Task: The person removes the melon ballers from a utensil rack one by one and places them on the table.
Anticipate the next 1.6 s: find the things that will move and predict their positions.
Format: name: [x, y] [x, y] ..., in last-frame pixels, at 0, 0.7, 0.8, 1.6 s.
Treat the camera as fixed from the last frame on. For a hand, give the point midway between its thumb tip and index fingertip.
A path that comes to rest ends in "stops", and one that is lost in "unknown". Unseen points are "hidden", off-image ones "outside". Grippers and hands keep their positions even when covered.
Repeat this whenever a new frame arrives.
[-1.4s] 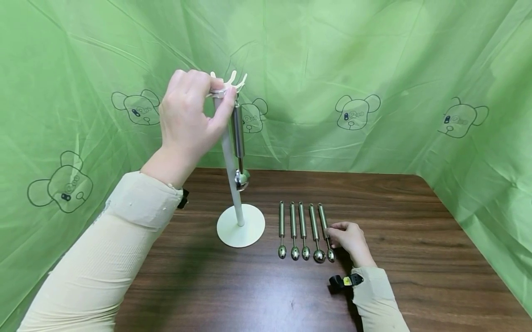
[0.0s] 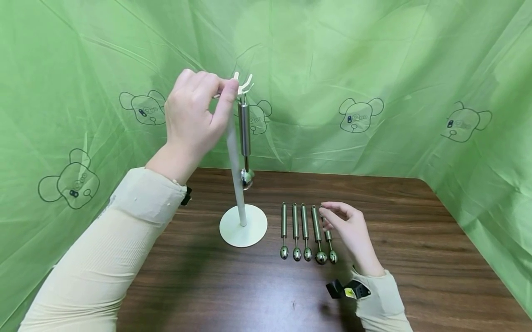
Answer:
right hand: [321, 208] [307, 189] [305, 185] [278, 159]

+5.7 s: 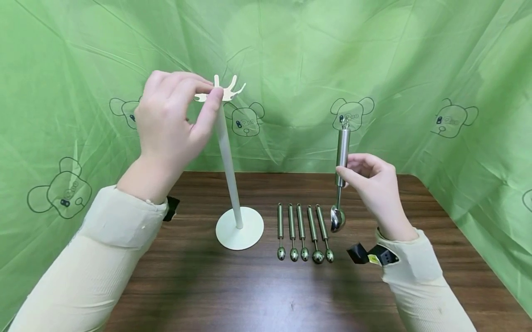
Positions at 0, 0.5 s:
large steel melon baller: [342, 176] [348, 196]
left hand: [212, 89] [201, 115]
right hand: [340, 164] [348, 183]

